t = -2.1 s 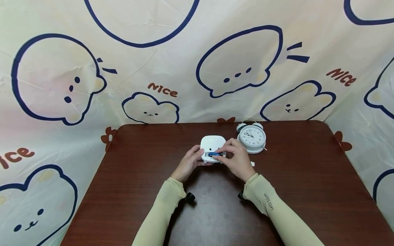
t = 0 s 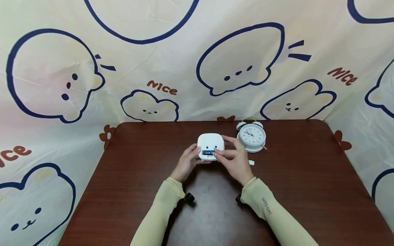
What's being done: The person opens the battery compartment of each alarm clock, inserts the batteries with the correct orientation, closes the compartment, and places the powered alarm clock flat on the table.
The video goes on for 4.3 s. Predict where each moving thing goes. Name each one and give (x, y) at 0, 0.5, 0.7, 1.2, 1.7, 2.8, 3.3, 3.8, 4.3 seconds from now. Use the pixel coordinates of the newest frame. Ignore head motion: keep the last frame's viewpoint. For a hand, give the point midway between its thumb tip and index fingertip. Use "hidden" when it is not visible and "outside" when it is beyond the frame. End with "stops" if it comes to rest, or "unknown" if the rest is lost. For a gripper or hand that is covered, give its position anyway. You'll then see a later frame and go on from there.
right hand: (211, 152) (210, 153) (210, 153) (210, 155) (213, 155) (215, 155) (215, 155) (217, 156) (230, 147)

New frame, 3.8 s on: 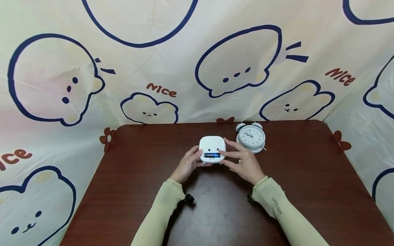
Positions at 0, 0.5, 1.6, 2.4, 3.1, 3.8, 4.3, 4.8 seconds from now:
right hand: (216, 157) (229, 148) (239, 161) (240, 162) stops

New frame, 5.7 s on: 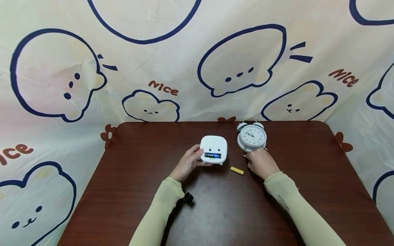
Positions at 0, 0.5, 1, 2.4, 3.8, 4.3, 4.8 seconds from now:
white battery cover: hidden (245, 154) (243, 150) (239, 148) (223, 153) (222, 152) (214, 154)
right hand: (244, 160) (241, 155) (239, 146) (237, 149) (220, 158) (218, 156) (213, 157)

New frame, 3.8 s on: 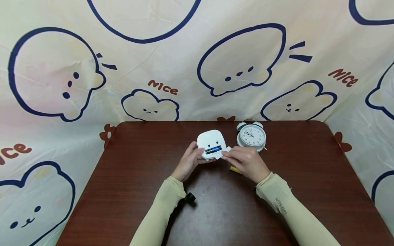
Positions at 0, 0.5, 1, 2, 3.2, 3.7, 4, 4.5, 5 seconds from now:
white battery cover: (222, 152) (221, 151) (214, 154) stops

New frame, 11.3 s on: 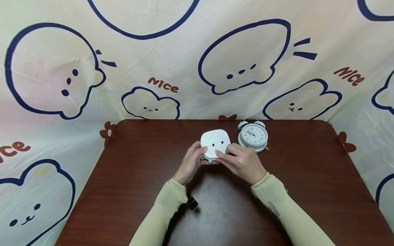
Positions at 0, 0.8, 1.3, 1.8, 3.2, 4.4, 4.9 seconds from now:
white square alarm clock: (215, 143) (217, 143) (215, 143) (211, 142) (208, 139) stops
left hand: (204, 147) (205, 147) (203, 146) (201, 144) (199, 141) (196, 137) (198, 137)
right hand: (213, 157) (214, 157) (213, 156) (219, 147) (211, 140) (206, 139) (205, 139)

